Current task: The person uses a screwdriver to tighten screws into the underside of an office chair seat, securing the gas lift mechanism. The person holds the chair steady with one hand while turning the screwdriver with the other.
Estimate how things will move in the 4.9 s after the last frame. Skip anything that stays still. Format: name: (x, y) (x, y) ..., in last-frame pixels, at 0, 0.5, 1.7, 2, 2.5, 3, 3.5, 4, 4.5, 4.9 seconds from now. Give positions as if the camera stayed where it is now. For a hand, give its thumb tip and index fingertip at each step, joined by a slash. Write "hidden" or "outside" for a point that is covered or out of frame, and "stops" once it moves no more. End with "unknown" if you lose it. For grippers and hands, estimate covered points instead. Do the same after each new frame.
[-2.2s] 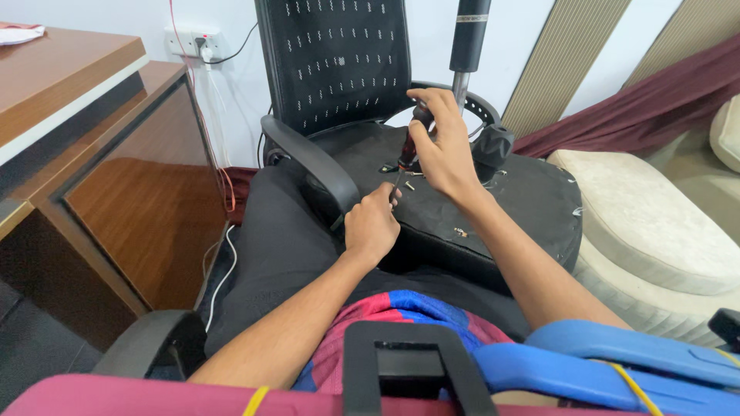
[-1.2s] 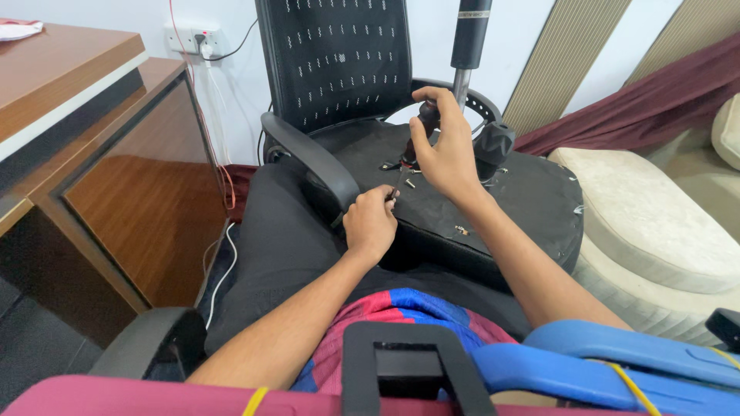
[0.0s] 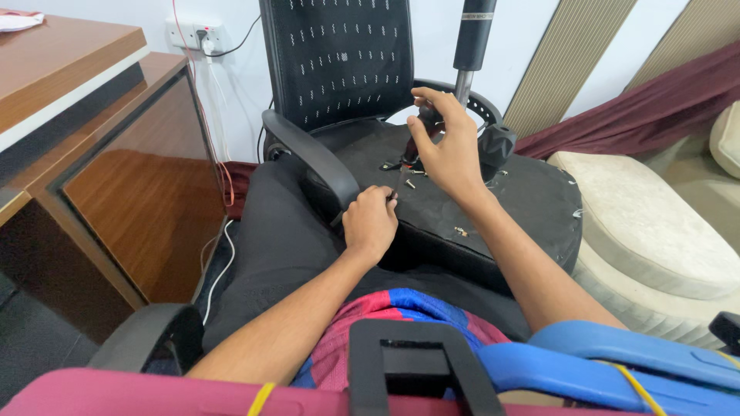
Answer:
right hand: (412, 120)/(415, 92) (420, 119)/(416, 88) (415, 122)/(417, 101) (430, 123)/(419, 89) (412, 120)/(418, 104) (426, 124)/(415, 93) (419, 121)/(417, 93) (417, 123)/(413, 97) (412, 122)/(413, 97) (419, 122)/(414, 96)

